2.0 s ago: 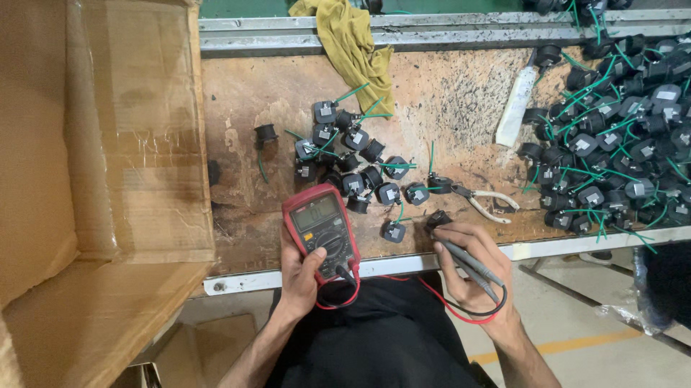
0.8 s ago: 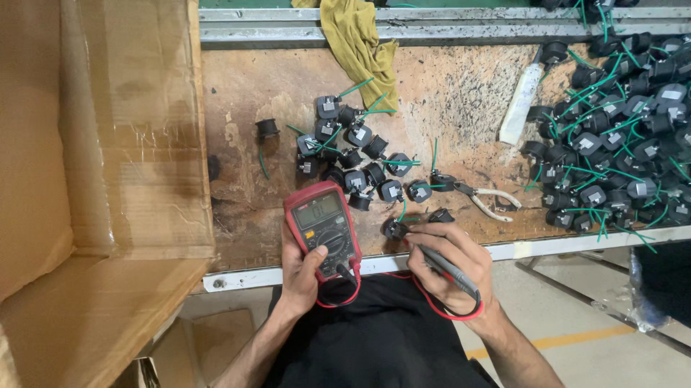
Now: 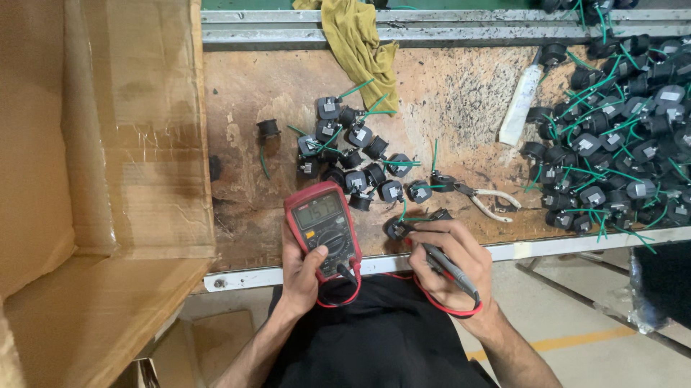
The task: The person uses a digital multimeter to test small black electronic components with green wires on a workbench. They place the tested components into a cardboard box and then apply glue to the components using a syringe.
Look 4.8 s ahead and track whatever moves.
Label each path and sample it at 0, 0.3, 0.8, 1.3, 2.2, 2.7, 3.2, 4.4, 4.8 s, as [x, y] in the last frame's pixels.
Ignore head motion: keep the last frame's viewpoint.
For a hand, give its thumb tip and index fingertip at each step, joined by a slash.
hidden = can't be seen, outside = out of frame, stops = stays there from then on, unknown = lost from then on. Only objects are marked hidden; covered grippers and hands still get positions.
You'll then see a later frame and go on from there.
pair of gray test probes: [448, 268] [447, 267] [410, 270] [414, 294] [426, 275] [421, 271] [419, 263] stops
black component with green wire: [361, 202] [361, 202] [361, 201] [365, 219] [369, 224] stops
left hand: [322, 251]/[310, 210] [321, 251]/[308, 211] [322, 250]/[313, 211] [322, 249]/[313, 210] [328, 243]/[319, 202] stops
right hand: [417, 246]/[417, 235] [415, 246]/[415, 236] [386, 249]/[381, 231] [393, 274]/[377, 250] [390, 255]/[390, 244] [387, 252]/[387, 239] stops

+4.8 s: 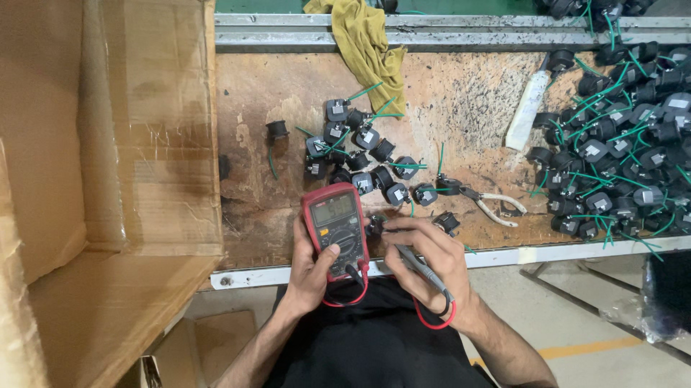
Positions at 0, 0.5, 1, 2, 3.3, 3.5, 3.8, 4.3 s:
pair of gray test probes: [421, 267] [422, 271] [412, 217] [411, 249] [420, 245] [420, 245] [421, 246] [432, 248]
black component with green wire: [363, 183] [363, 183] [362, 182] [363, 207] [365, 208] [366, 208] [366, 209] [369, 214]
right hand: [390, 254]/[389, 238] [392, 252]/[391, 238] [385, 201]/[381, 188] [381, 242]/[376, 227] [388, 240]/[382, 225] [388, 242]/[383, 226] [388, 240]/[383, 227] [393, 237]/[388, 224]

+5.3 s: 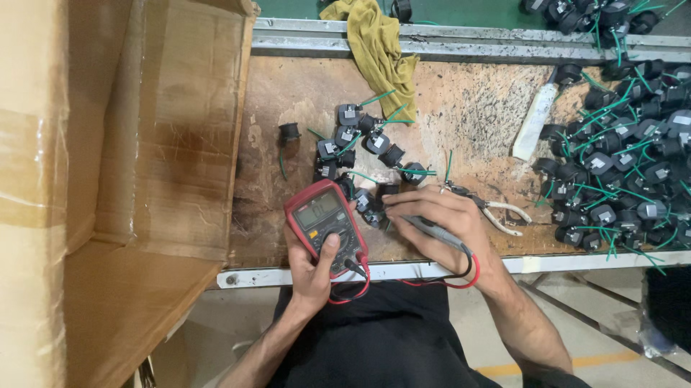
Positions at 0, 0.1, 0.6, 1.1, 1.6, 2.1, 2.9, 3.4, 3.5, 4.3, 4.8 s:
pair of gray test probes: [432, 230] [434, 231] [418, 223] [415, 222] [410, 222] [410, 223] [452, 174] [427, 161] stops
left hand: [335, 235]/[318, 205] [334, 235]/[317, 205] [334, 237]/[316, 208] [335, 235]/[320, 208] [335, 234]/[319, 208] [334, 236]/[320, 211] [338, 234]/[327, 203] [339, 235]/[332, 206] [338, 235]/[330, 205] [338, 234]/[327, 205] [329, 251]/[316, 201]
right hand: [397, 227]/[392, 213] [398, 229]/[393, 215] [385, 228]/[378, 213] [382, 225]/[374, 209] [380, 225]/[373, 210] [380, 224]/[372, 211] [415, 165]/[411, 153] [398, 150]/[393, 141] stops

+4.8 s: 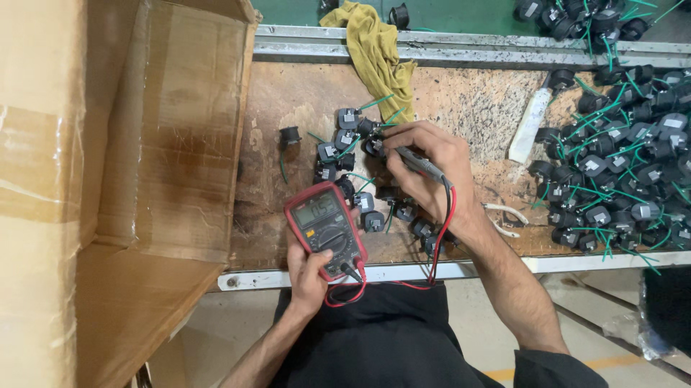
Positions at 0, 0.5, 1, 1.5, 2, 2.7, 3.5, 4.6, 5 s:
left hand: [328, 254]/[316, 204] [327, 250]/[319, 207] [329, 249]/[320, 209] [329, 251]/[321, 207] [328, 249]/[316, 211] [329, 248]/[325, 215] [326, 237]/[318, 208] [332, 246]/[306, 205] [330, 246]/[306, 207]

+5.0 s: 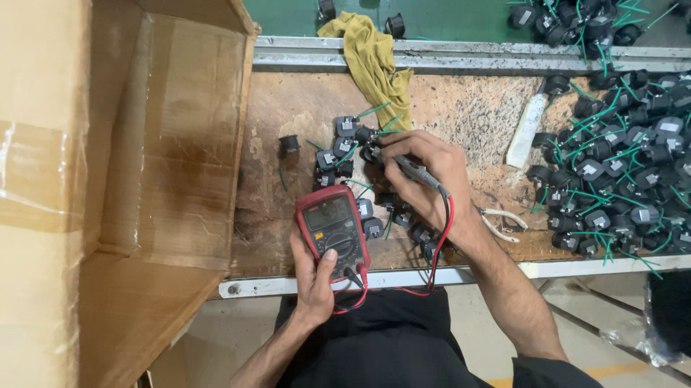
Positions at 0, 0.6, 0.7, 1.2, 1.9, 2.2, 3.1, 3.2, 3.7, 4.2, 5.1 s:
red digital multimeter: [334, 233] [334, 226] [333, 227] [323, 226] [310, 234] stops
pair of gray test probes: [419, 174] [451, 248] [388, 248] [385, 330] [523, 273] [509, 295] [496, 270] [501, 264] [530, 279] [499, 262] [498, 269]
black component with green wire: hidden hidden [452, 237] [452, 237] [452, 237] [452, 237] [453, 221] [459, 220] [468, 219] [451, 218] [454, 216]
left hand: [331, 253]/[307, 214] [332, 243]/[309, 207] [329, 239]/[305, 204] [320, 240]/[298, 205] [311, 252]/[286, 207] [308, 253]/[287, 211] [304, 254]/[285, 216] [304, 255]/[286, 216] [303, 255]/[286, 217] [303, 256]/[285, 215] [304, 254]/[281, 213]
right hand: [391, 165]/[387, 155] [402, 207]/[403, 196] [424, 306]/[405, 281] [418, 341]/[421, 339] [490, 249]/[494, 241] [475, 274]/[476, 265] [460, 248]/[462, 238] [464, 242]/[468, 234] [502, 247]/[510, 248] [472, 235]/[477, 229] [473, 238]/[483, 235]

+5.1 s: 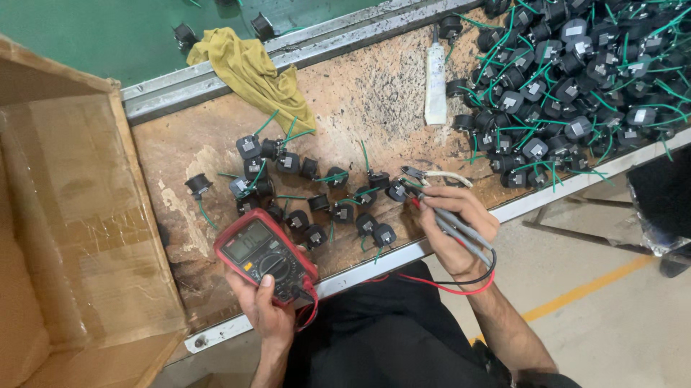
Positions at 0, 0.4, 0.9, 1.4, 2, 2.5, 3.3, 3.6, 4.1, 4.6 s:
red digital multimeter: [267, 257] [267, 257] [276, 252] [284, 247] [287, 247] stops
pair of gray test probes: [456, 227] [449, 226] [455, 219] [461, 216] [434, 220] [434, 211] [450, 190] [419, 176] [436, 173] [408, 176]
black component with green wire: [397, 191] [397, 191] [397, 191] [397, 191] [385, 191] [366, 200] [370, 200] [370, 200] [370, 200] hidden
left hand: [270, 276]/[237, 243] [271, 276]/[237, 241] [280, 271]/[245, 239] [287, 267]/[252, 234] [291, 268]/[256, 237] [293, 267]/[261, 236] stops
right hand: [424, 205]/[431, 199] [419, 202]/[426, 196] [424, 196]/[429, 195] [426, 192]/[432, 193] [397, 216]/[390, 208] [399, 208]/[391, 200] [397, 192]/[396, 184] [379, 186]/[372, 180] [394, 179]/[388, 171] [369, 188]/[364, 181]

